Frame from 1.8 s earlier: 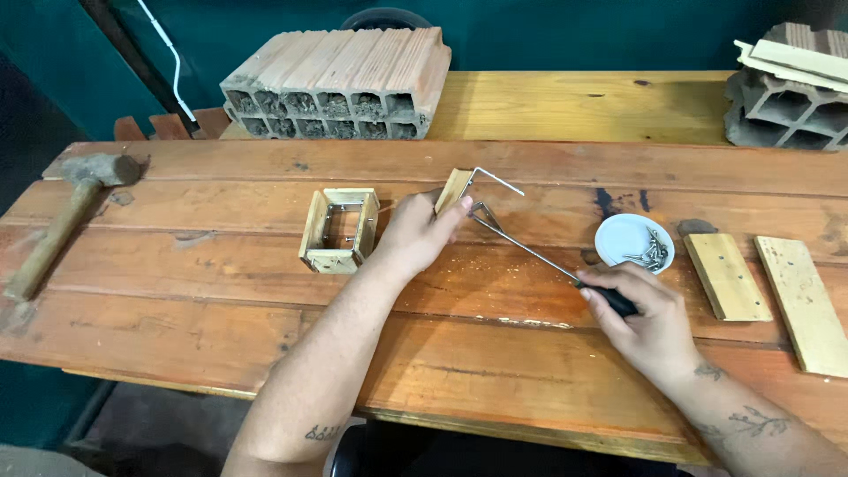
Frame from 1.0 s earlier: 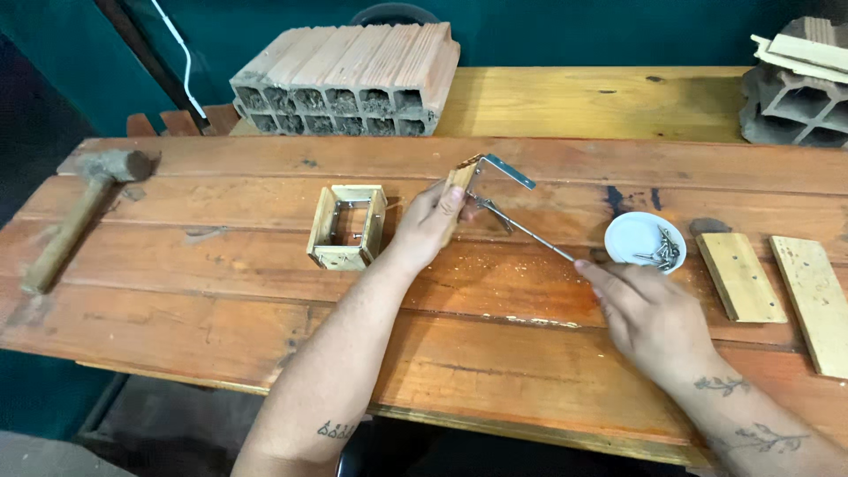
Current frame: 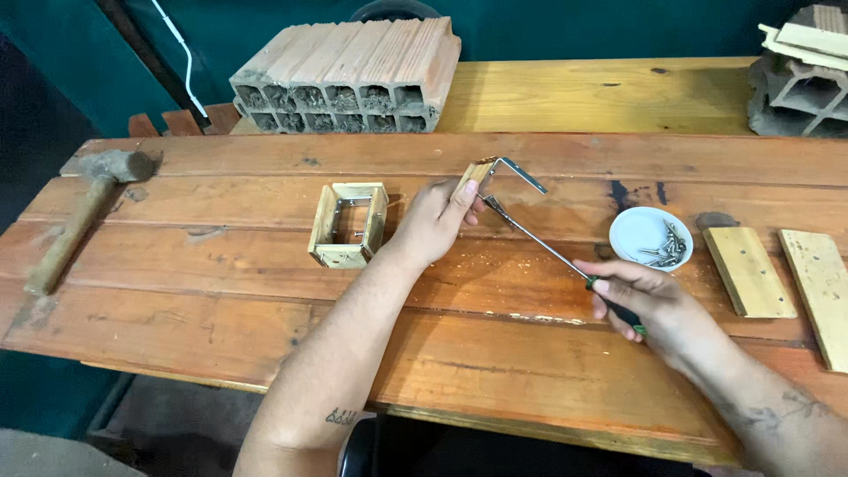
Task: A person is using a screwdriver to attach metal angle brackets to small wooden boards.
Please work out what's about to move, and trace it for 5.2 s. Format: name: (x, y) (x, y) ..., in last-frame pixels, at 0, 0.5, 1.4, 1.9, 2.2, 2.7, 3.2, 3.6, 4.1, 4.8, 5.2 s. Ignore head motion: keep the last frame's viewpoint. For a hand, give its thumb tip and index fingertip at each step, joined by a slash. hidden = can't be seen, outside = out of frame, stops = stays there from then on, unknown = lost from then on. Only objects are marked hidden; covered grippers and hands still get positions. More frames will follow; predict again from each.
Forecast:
screwdriver with black and green handle: (570, 266) (575, 274) (564, 253) (561, 265) (563, 269) (572, 267) (595, 229) (590, 245) (602, 248) (573, 243) (565, 252)
wooden board with metal angle bracket attached: (470, 186) (474, 190) (463, 197) (470, 183) (472, 182) (471, 176) (457, 199) (476, 228) (478, 227) (455, 203) (453, 206)
left hand: (471, 183)/(479, 212) (473, 191)/(479, 214) (465, 179)/(485, 187) (472, 184)/(482, 208) (472, 184)/(478, 211) (474, 176)/(489, 187) (454, 161)/(477, 171) (495, 205)/(502, 206) (444, 178)/(510, 209) (437, 176)/(477, 176) (426, 176)/(475, 176)
right hand: (601, 286)/(578, 267) (606, 288)/(587, 293) (610, 285)/(582, 265) (589, 305)/(574, 272) (590, 302)/(573, 270) (606, 288)/(574, 268) (635, 284)/(608, 240) (600, 292)/(598, 257) (624, 285)/(622, 245) (607, 286)/(587, 251) (608, 293)/(585, 260)

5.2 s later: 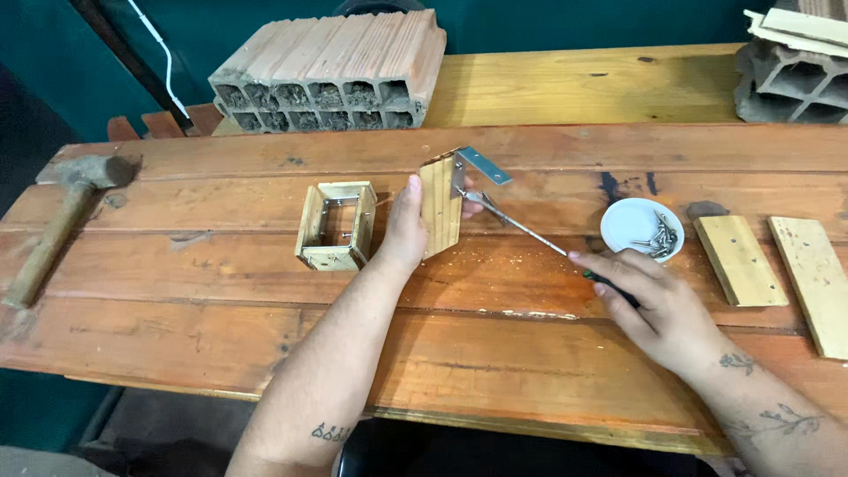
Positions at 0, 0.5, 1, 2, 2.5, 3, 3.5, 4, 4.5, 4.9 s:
screwdriver with black and green handle: (556, 249) (555, 251) (553, 250) (572, 269) (569, 243) (566, 262) (576, 259) (560, 250) (555, 260) (567, 273)
wooden board with metal angle bracket attached: (441, 205) (443, 204) (447, 206) (470, 185) (458, 196) (469, 181) (475, 179) (457, 202) (460, 187) (465, 188)
left hand: (413, 176)/(463, 174) (420, 186)/(464, 170) (418, 177)/(468, 185) (455, 183)/(482, 194) (442, 171)/(483, 176) (457, 180)/(474, 212) (463, 179)/(482, 202) (460, 184)/(485, 185) (465, 191)/(481, 193) (468, 198)/(470, 212)
right hand: (601, 289)/(577, 257) (603, 289)/(578, 258) (593, 294)/(576, 258) (606, 284)/(571, 265) (614, 276)/(582, 259) (602, 289)/(579, 270) (604, 290)/(585, 262) (610, 286)/(579, 263) (582, 301)/(567, 266) (596, 291)/(566, 268)

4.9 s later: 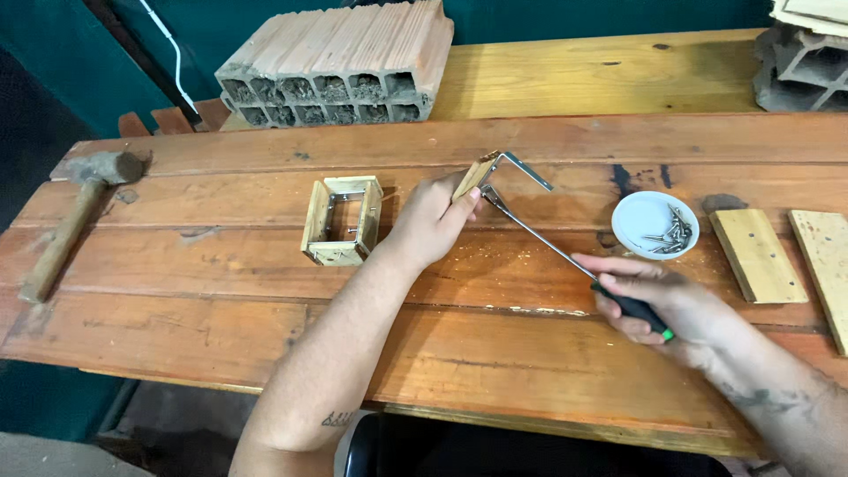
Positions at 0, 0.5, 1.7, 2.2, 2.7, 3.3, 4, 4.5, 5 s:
screwdriver with black and green handle: (578, 266) (579, 256) (574, 266) (571, 267) (560, 262) (563, 264) (585, 214) (581, 238) (585, 264)
wooden board with metal angle bracket attached: (473, 180) (457, 199) (441, 222) (443, 227) (448, 218) (456, 202) (431, 187) (481, 231) (500, 275)
left hand: (476, 190)/(478, 204) (453, 157)/(488, 169) (454, 172)/(490, 208) (465, 187)/(487, 213) (461, 218)/(486, 208) (468, 216)/(485, 216) (436, 183)/(449, 140) (501, 225)/(506, 201) (525, 269)/(523, 268)
right hand: (608, 284)/(577, 261) (605, 292)/(588, 250) (615, 288)/(592, 264) (610, 290)/(587, 265) (607, 307)/(573, 269) (584, 296)/(569, 266) (612, 274)/(598, 216) (589, 288)/(581, 251) (580, 249)/(570, 237)

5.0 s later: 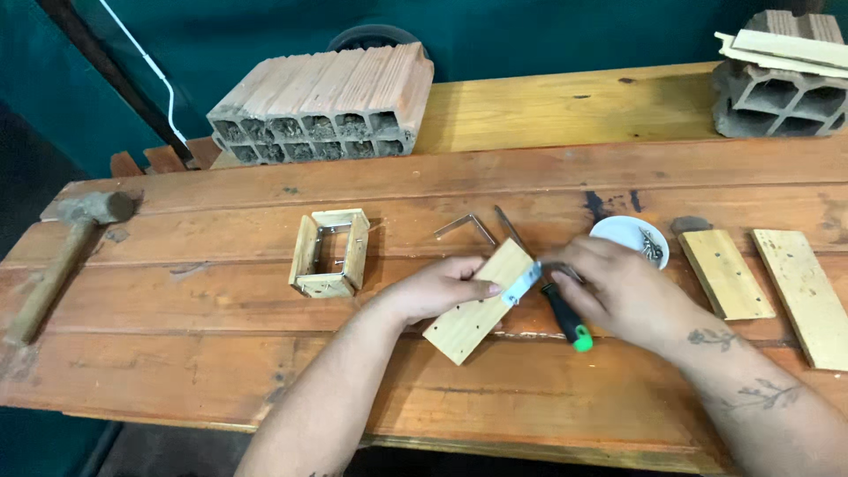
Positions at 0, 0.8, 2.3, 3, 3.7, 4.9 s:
wooden board with metal angle bracket attached: (481, 302) (470, 241) (452, 221) (410, 242) (425, 263) (441, 273)
short wooden board with drilled holes: (727, 273) (727, 273) (712, 220) (527, 283) (496, 321) (496, 313)
left hand: (504, 295)/(504, 294) (528, 294)/(496, 202) (493, 262)/(479, 206) (479, 259)/(453, 197) (454, 323)/(455, 258) (461, 337)/(459, 281)
right hand: (553, 275)/(544, 263) (541, 262)/(535, 257) (718, 181)/(739, 180) (554, 276)/(542, 248) (520, 356)/(515, 304) (521, 345)/(494, 330)

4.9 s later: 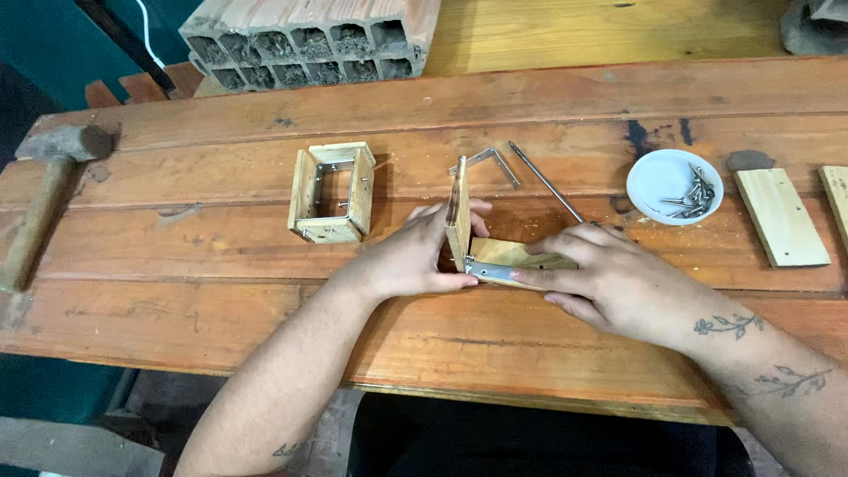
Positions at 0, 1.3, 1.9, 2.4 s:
right hand: (546, 296)/(517, 279) (545, 305)/(527, 274) (555, 299)/(537, 268) (693, 194)/(684, 188)

